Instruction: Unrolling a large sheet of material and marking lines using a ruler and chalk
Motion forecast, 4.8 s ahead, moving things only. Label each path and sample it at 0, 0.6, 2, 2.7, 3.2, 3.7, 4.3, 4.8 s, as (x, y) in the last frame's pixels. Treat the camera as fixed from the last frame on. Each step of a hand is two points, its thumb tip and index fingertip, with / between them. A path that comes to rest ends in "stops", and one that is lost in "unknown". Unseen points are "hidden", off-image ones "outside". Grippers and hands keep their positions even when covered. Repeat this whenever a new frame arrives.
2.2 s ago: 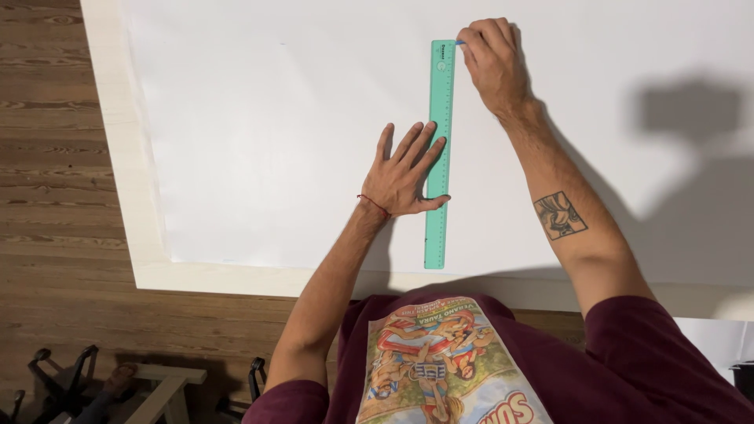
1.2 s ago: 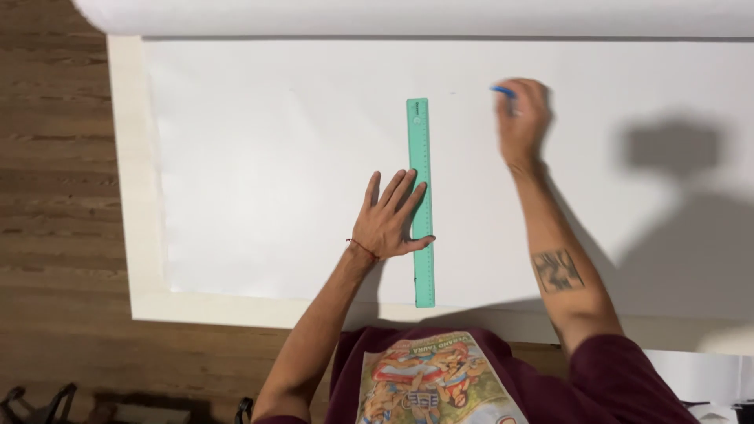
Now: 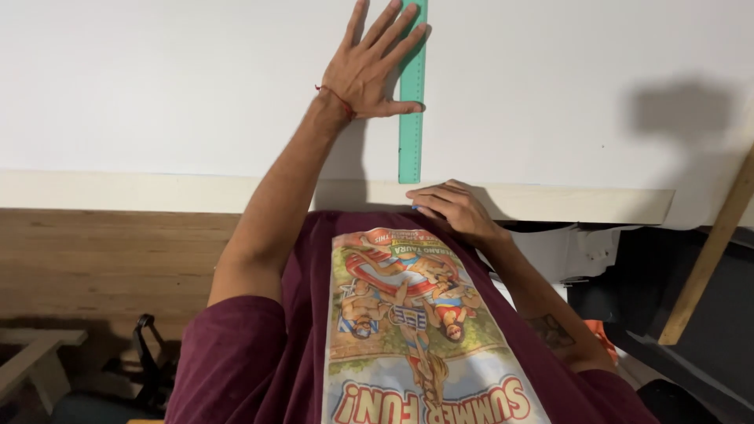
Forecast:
green plastic ruler: (413, 57) (415, 60) (410, 45) (410, 45) (409, 50) (409, 52) (407, 43) (407, 39)
blue tailor's chalk: (421, 208) (418, 206) hidden hidden outside stops
right hand: (418, 207)/(408, 198) (421, 206)/(412, 200) outside unknown

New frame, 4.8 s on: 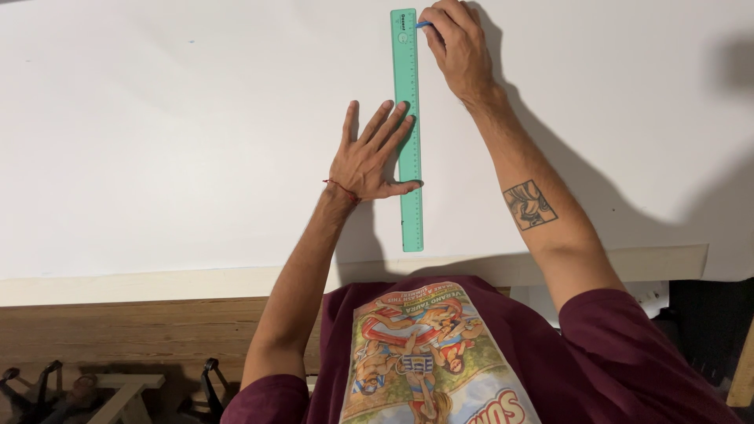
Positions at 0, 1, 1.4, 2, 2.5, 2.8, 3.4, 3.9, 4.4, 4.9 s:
green plastic ruler: (408, 131) (406, 129) (398, 136) (397, 135) (369, 171) (383, 194) (619, 148) (622, 143) (623, 140) (623, 137)
blue tailor's chalk: (423, 24) (422, 3) (423, 3) (420, 3) (576, 142) (548, 200) (686, 232) (616, 278) (616, 271) (618, 269)
left hand: (424, 184)/(411, 116) (424, 183)/(408, 113) (419, 189)/(399, 120) (421, 187)/(400, 119) (394, 211)/(369, 149) (408, 238)/(384, 180) (618, 215)/(624, 140) (618, 213)/(622, 128) (623, 205)/(623, 124) (625, 203)/(624, 123)
right hand: (428, 23)/(421, 22) (429, 5)/(422, 6) (433, 3)/(422, 1) (434, 3)/(421, 0) (565, 138)/(574, 133) (546, 197)/(554, 191) (674, 234)/(675, 226) (617, 281)/(605, 269) (618, 277)/(608, 261) (619, 275)/(610, 255)

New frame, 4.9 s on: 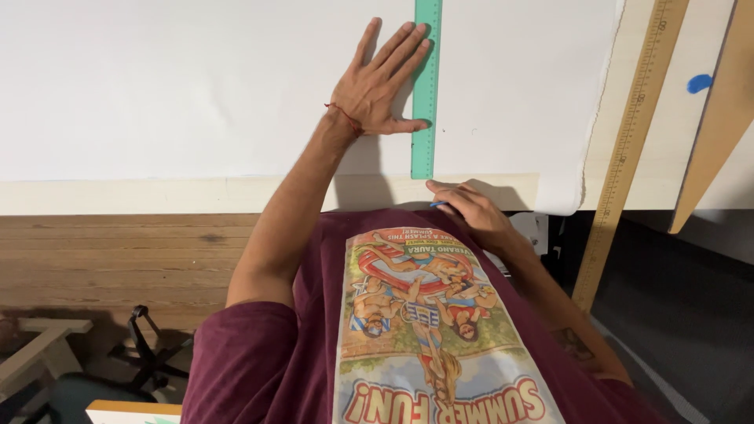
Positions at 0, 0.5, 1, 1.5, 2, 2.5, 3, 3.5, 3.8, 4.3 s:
green plastic ruler: (425, 57) (421, 44) (417, 47) (419, 48) (417, 37) (419, 37) (418, 37) (415, 41) (411, 42) (408, 47)
blue tailor's chalk: (438, 204) outside outside outside outside outside outside outside outside outside
left hand: (431, 130)/(429, 42) (424, 132)/(423, 47) (422, 134)/(419, 52) (424, 134)/(420, 52) (423, 124)/(419, 40) (423, 122)/(419, 38) (422, 120)/(420, 38) (423, 125)/(416, 40) (422, 127)/(412, 41) (420, 129)/(410, 43)
right hand: (440, 210)/(430, 189) outside outside outside outside outside outside outside outside outside

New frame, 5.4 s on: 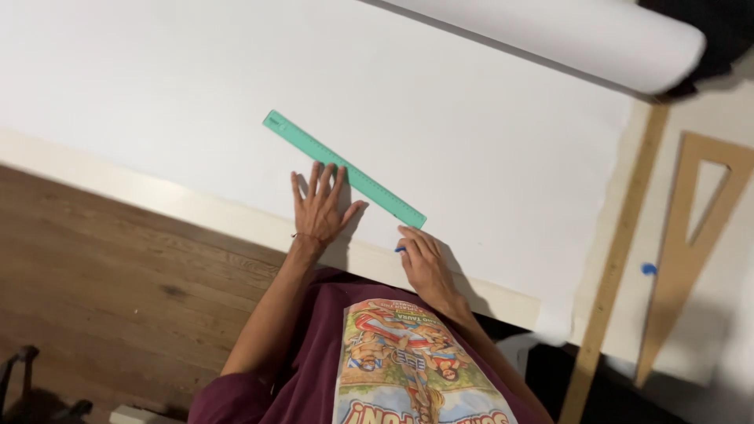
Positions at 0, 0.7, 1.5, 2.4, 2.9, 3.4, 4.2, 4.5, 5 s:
green plastic ruler: (345, 170) (206, 136) (77, 20) outside outside outside stops
blue tailor's chalk: (401, 249) (268, 185) (148, 81) outside outside outside outside stops
left hand: (362, 202)/(344, 167) (218, 172)/(205, 141) (80, 68)/(73, 28) outside outside outside stops
right hand: (401, 251)/(399, 247) (268, 188)/(267, 185) (147, 83)/(148, 80) (123, 2)/outside outside outside outside stops

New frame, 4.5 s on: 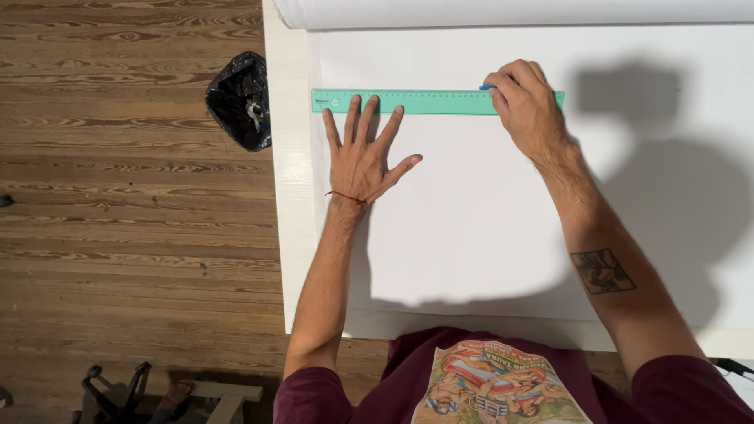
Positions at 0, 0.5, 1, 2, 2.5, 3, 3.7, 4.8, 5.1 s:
green plastic ruler: (437, 102) (438, 100) (439, 100) (431, 95) (467, 135) (588, 130) (595, 105) (601, 108) (602, 106)
blue tailor's chalk: (487, 87) (488, 86) (485, 86) (293, 203) (537, 185) (663, 172) (677, 146) (673, 91) (666, 90)
left hand: (421, 158)/(400, 107) (421, 157)/(401, 107) (422, 157)/(401, 106) (410, 163)/(394, 105) (449, 189)/(433, 144) (563, 191)/(553, 137) (563, 167)/(553, 115) (570, 167)/(554, 115) (570, 168)/(555, 115)
right hand: (496, 89)/(486, 86) (497, 86)/(487, 86) (501, 84)/(488, 86) (302, 195)/(297, 194) (536, 186)/(535, 183) (658, 173)/(660, 169) (676, 148)/(673, 145) (682, 91)/(676, 90) (679, 91)/(671, 89)

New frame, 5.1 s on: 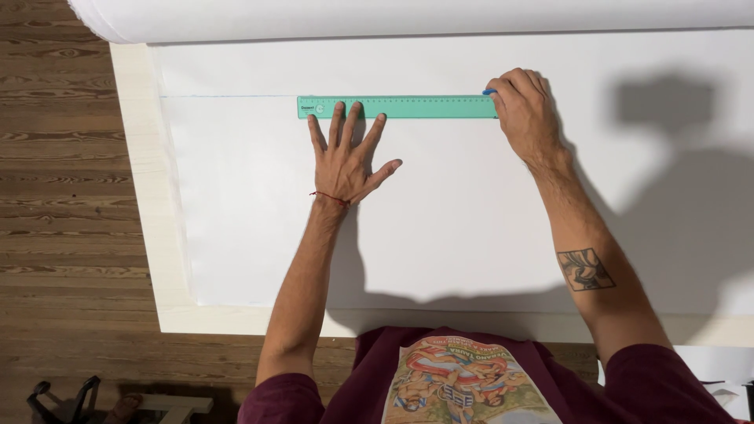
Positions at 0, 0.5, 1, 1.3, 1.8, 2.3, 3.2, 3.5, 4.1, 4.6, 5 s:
green plastic ruler: (419, 106) (415, 104) (411, 107) (415, 120) (571, 136) (592, 109) stops
blue tailor's chalk: (489, 92) (394, 89) (349, 41) (608, 144) (659, 177) (678, 141) (683, 144) (719, 115) (739, 93) (737, 83) (730, 84)
left hand: (401, 162)/(383, 115) (402, 161)/(382, 111) (398, 161)/(378, 114) (403, 169)/(386, 129) (548, 190)/(538, 143) (568, 171)/(560, 121) (574, 172)/(563, 118) (569, 171)/(562, 118) (571, 172)/(561, 118) stops
right hand: (501, 93)/(490, 91) (401, 92)/(397, 91) (346, 51)/(341, 43) (598, 146)/(605, 137) (653, 176)/(653, 172) (672, 142)/(674, 140) (678, 144)/(679, 141) (716, 118)/(715, 112) (740, 94)/(735, 90) (744, 85)/(731, 83) (737, 85)/(726, 83)

